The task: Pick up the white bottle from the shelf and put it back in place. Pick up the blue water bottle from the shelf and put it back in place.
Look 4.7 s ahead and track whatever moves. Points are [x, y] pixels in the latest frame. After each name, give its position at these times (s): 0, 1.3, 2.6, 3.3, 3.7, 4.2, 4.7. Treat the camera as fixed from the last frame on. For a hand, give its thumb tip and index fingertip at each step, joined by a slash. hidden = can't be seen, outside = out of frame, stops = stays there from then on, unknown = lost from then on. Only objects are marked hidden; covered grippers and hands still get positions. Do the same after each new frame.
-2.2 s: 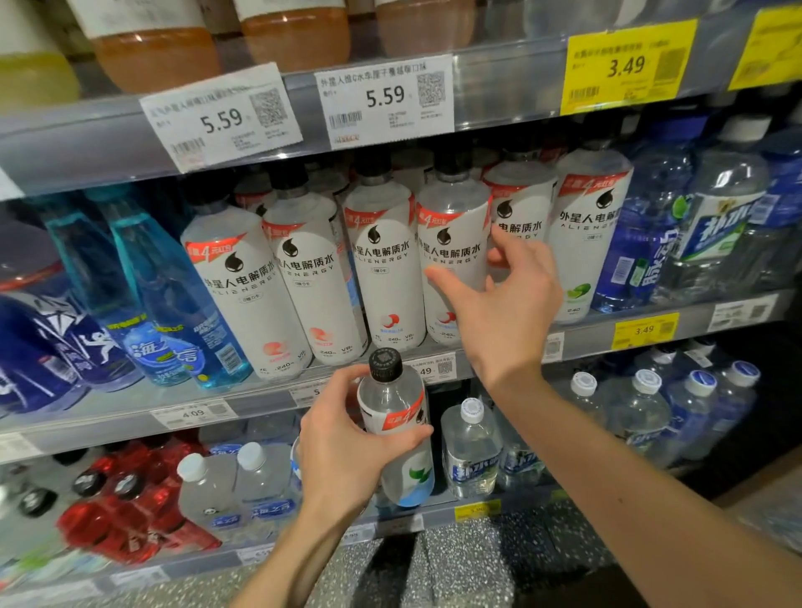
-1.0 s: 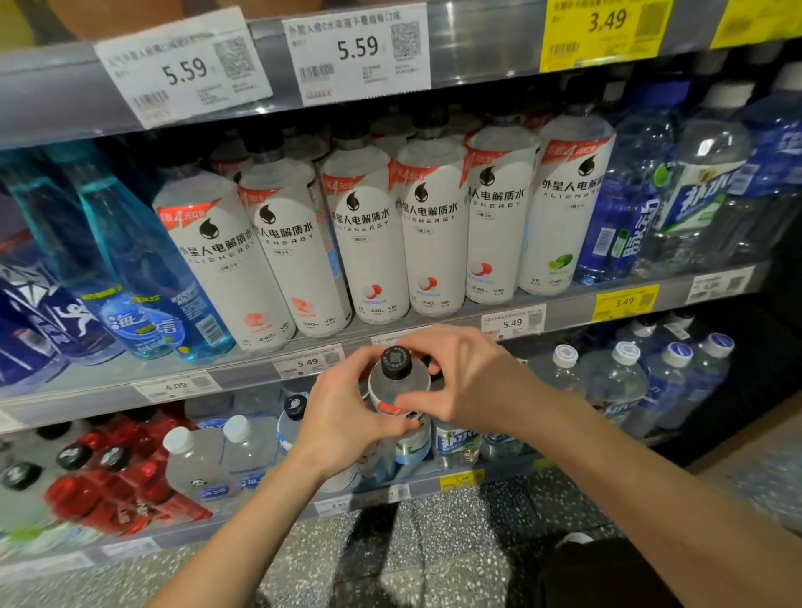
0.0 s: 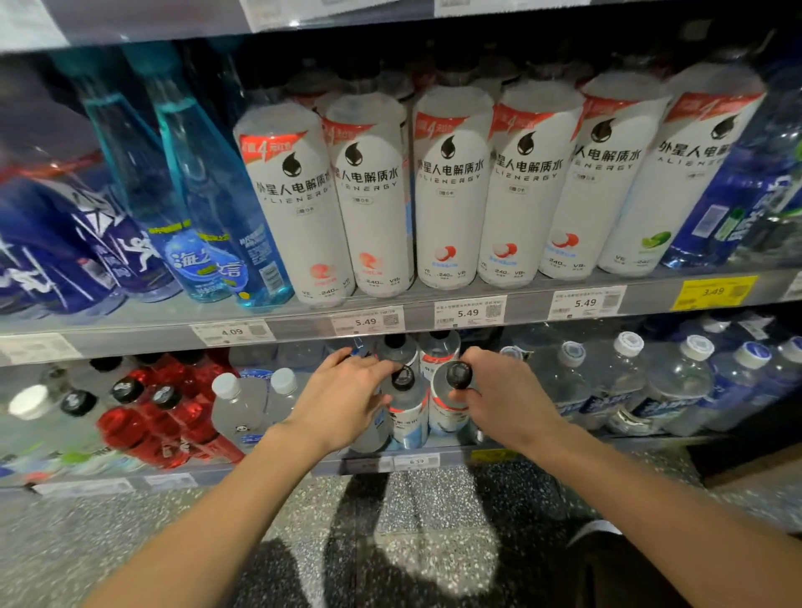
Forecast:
small white bottle with black cap: [450, 399] [465, 410] [493, 437] [493, 437] [493, 437] hidden hidden
blue water bottle with blue cap: [739, 182] [739, 182] [739, 182] [739, 182] [748, 162] [777, 193] outside
left hand: [391, 386]/[401, 354] [461, 362]/[462, 348] [514, 349]/[477, 287] [545, 328]/[516, 260] [667, 270]/[645, 189] [724, 274]/[709, 190] [793, 288]/outside
right hand: [450, 388]/[468, 381] [463, 367]/[465, 356] [559, 341]/[568, 288] [715, 229]/outside [738, 145]/outside [743, 218]/outside outside

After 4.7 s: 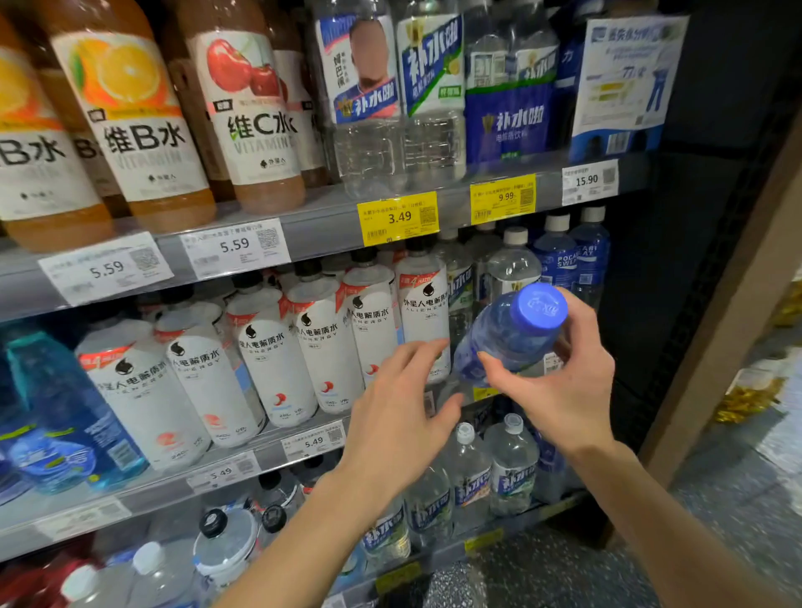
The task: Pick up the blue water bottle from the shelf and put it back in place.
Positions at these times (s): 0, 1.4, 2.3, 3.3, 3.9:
blue water bottle with blue cap: [508, 333] outside outside outside outside
left hand: [464, 390]/[452, 329] outside outside outside outside
right hand: [481, 355]/[536, 289] outside outside outside outside

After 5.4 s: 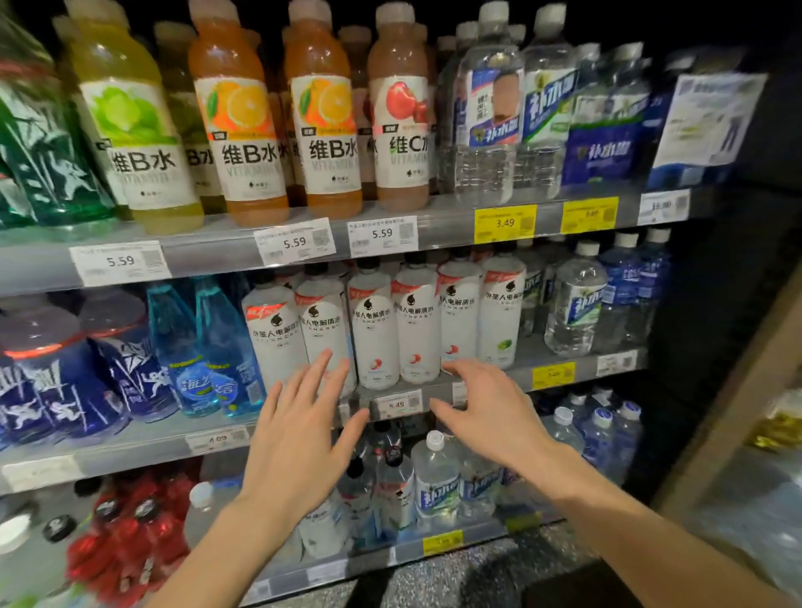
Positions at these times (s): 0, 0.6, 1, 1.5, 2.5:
left hand: [363, 410]/[344, 365] [456, 411]/[440, 360] [489, 411]/[474, 359] [492, 405]/[473, 349] [523, 379]/[492, 324]
right hand: [429, 395]/[440, 353] [520, 378]/[531, 362] [529, 386]/[537, 370] [504, 355]/[538, 324] [548, 331]/[590, 310]

